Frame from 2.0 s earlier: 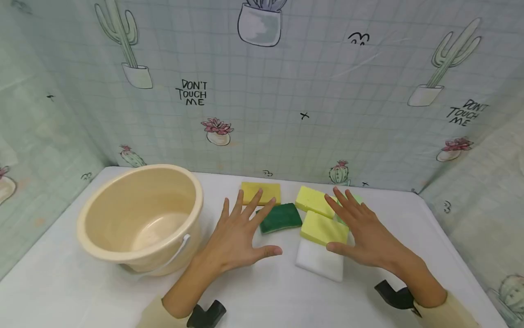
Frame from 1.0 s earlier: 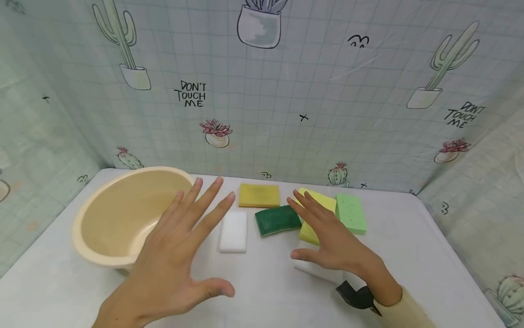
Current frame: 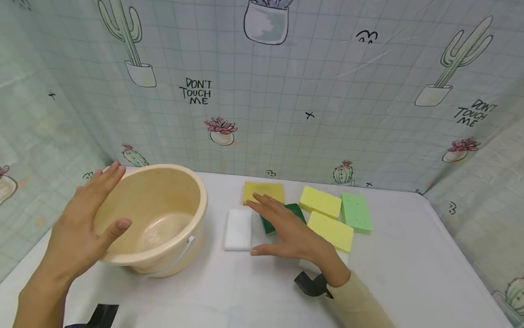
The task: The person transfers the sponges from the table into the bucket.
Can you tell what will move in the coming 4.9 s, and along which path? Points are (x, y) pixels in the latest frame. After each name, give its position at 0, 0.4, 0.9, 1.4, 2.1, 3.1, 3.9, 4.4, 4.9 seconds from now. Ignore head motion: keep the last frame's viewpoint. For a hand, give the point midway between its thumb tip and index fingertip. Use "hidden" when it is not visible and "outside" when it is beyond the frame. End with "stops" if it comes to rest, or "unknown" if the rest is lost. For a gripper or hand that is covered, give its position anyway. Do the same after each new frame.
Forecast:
dark green scouring sponge: (282, 218) (282, 218) (282, 218) (282, 218) (283, 220) (283, 219) (284, 209) (279, 209) (269, 197)
left hand: (127, 194) (111, 189) (105, 190) (103, 194) (98, 198) stops
right hand: (247, 227) (257, 224) (273, 221) (289, 219) (290, 221) (290, 221) (294, 213) (289, 212) (280, 202)

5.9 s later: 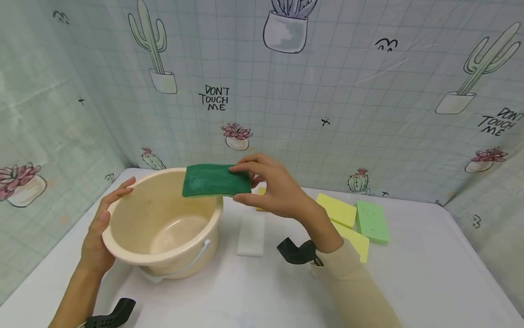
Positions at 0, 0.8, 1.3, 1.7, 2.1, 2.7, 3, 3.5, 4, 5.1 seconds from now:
dark green scouring sponge: (216, 180) (166, 200) (162, 204) (159, 204) (158, 205) (179, 239) stops
golden yellow sponge: (262, 196) (262, 196) (262, 196) (262, 196) (262, 196) (262, 196) (262, 196) (262, 196) (262, 196) (278, 198)
right hand: (231, 186) (181, 201) (176, 204) (172, 203) (172, 203) (175, 203) (186, 195) (234, 190) (266, 195) (283, 204)

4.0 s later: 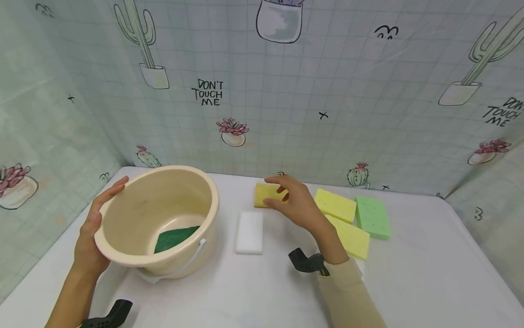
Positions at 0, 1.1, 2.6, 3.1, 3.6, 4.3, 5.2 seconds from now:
golden yellow sponge: (272, 196) (274, 197) (269, 174) (240, 167) (186, 190) (153, 214) (147, 217)
right hand: (263, 193) (281, 201) (282, 184) (258, 179) (208, 194) (174, 210) (165, 211)

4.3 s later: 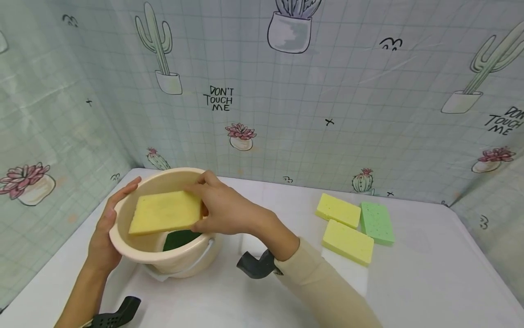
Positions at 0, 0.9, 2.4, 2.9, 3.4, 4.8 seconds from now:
golden yellow sponge: (165, 212) (159, 216) (174, 240) stops
right hand: (185, 209) (178, 210) (236, 211) (277, 220) (334, 230) (358, 248)

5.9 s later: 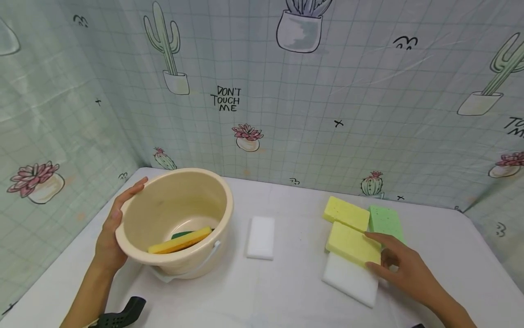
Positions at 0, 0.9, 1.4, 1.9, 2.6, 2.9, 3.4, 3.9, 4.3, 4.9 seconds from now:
pale yellow sponge: (354, 244) (348, 233) (335, 220) (325, 216) (295, 203) (273, 201) (226, 196) (186, 199) (175, 213) (171, 225)
right hand: (366, 251) (361, 239) (349, 227) (338, 220) (307, 208) (285, 205) (240, 198) (200, 199) (189, 209) (181, 219)

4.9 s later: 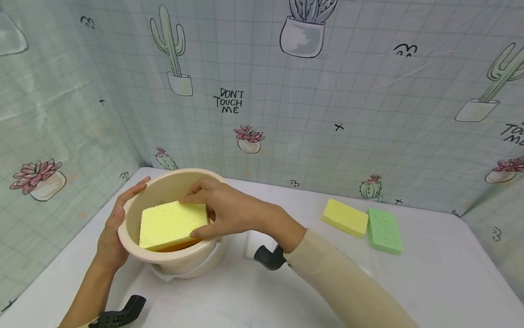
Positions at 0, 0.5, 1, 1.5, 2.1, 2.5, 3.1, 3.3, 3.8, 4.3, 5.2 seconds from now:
pale yellow sponge: (174, 224) (175, 225) (189, 235) stops
right hand: (183, 219) (182, 214) (185, 210) (202, 208) (256, 207) (300, 214) (341, 210) (348, 213) (354, 217) (356, 221) (357, 222)

